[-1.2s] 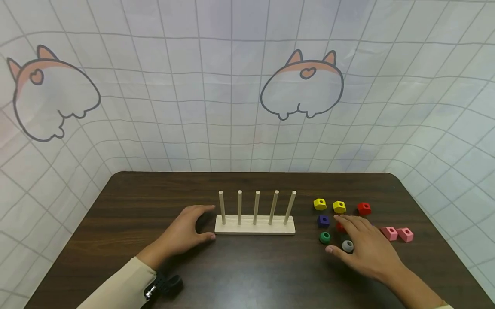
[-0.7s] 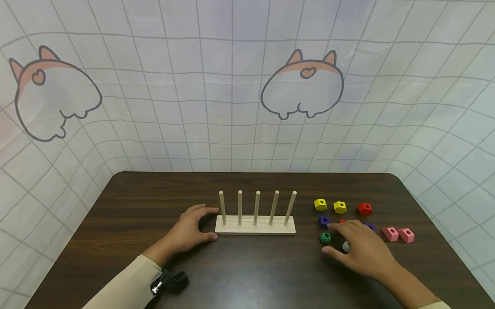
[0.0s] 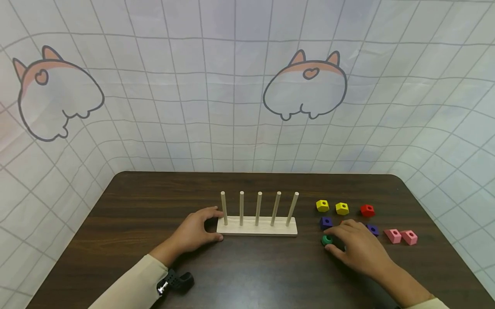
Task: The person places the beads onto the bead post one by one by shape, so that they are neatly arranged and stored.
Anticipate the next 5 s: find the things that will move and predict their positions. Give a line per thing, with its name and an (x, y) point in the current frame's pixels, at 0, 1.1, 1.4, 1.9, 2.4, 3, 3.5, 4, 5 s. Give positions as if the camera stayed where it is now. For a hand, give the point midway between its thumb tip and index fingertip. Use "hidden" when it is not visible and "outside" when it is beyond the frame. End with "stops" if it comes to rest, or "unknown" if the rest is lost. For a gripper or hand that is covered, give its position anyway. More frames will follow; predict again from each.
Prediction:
green round bead: (326, 240) (317, 204) (313, 193) (303, 187) (291, 184) (280, 184) (268, 186) (257, 185) (239, 185)
right hand: (321, 238) (313, 204) (310, 193) (300, 187) (288, 185) (277, 185) (265, 186) (256, 186) (238, 185)

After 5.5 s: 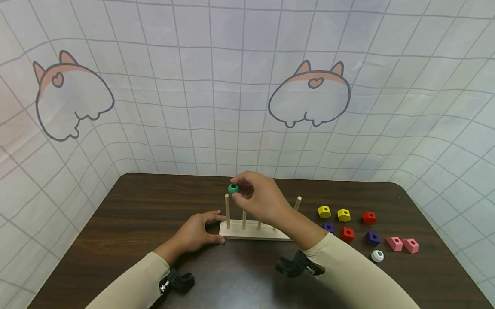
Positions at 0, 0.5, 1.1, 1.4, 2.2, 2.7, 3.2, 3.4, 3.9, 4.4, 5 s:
green round bead: (234, 190) (227, 192) (226, 199) (227, 201) (228, 220) (229, 224) stops
right hand: (232, 189) (227, 191) (226, 197) (228, 197) (232, 211) (233, 213) (239, 219) (244, 225) (270, 233) (308, 234) (334, 240)

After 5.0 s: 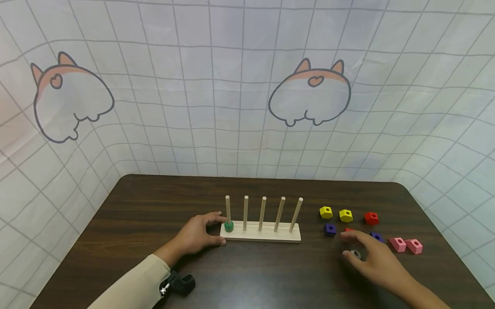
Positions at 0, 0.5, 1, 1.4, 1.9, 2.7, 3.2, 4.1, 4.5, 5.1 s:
white round bead: (355, 256) (351, 258) (347, 255) (340, 244) (333, 221) (320, 200) (305, 194) (279, 192) (269, 191) (256, 190)
right hand: (337, 241) (340, 251) (338, 252) (333, 241) (326, 218) (313, 200) (300, 194) (275, 191) (265, 190) (252, 189)

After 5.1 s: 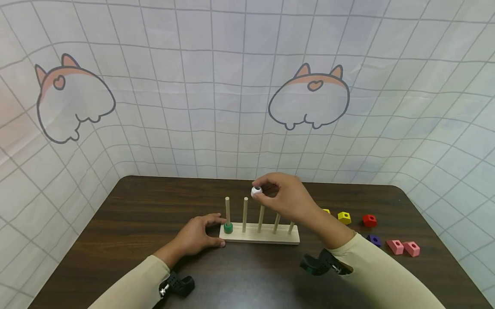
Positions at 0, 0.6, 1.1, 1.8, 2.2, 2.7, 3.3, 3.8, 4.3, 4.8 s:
white round bead: (256, 191) (241, 192) (233, 192) (226, 198) (226, 202) (228, 207) (228, 220) stops
right hand: (252, 191) (238, 190) (229, 191) (223, 195) (224, 198) (228, 199) (232, 206) (232, 211) (244, 226) (273, 234)

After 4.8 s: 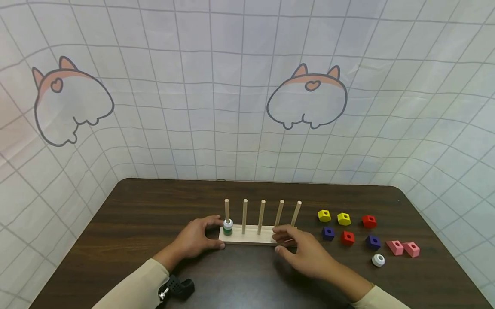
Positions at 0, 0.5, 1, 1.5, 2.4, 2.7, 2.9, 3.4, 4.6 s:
white round bead: (378, 260) (378, 260) (378, 260) (378, 260) (366, 256) (357, 251) (352, 245) (343, 232) (322, 204)
right hand: (272, 236) (317, 233) (349, 239) (362, 250) (358, 253) (349, 248) (346, 244) (338, 231) (317, 203)

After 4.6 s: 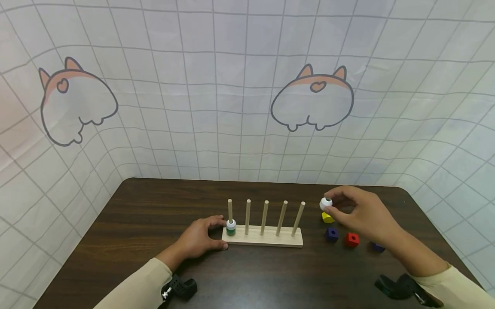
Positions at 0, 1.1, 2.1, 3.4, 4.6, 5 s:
white round bead: (326, 204) (302, 196) (280, 197) (255, 194) (233, 196) (231, 195)
right hand: (321, 204) (297, 195) (277, 196) (252, 193) (232, 193) (229, 194)

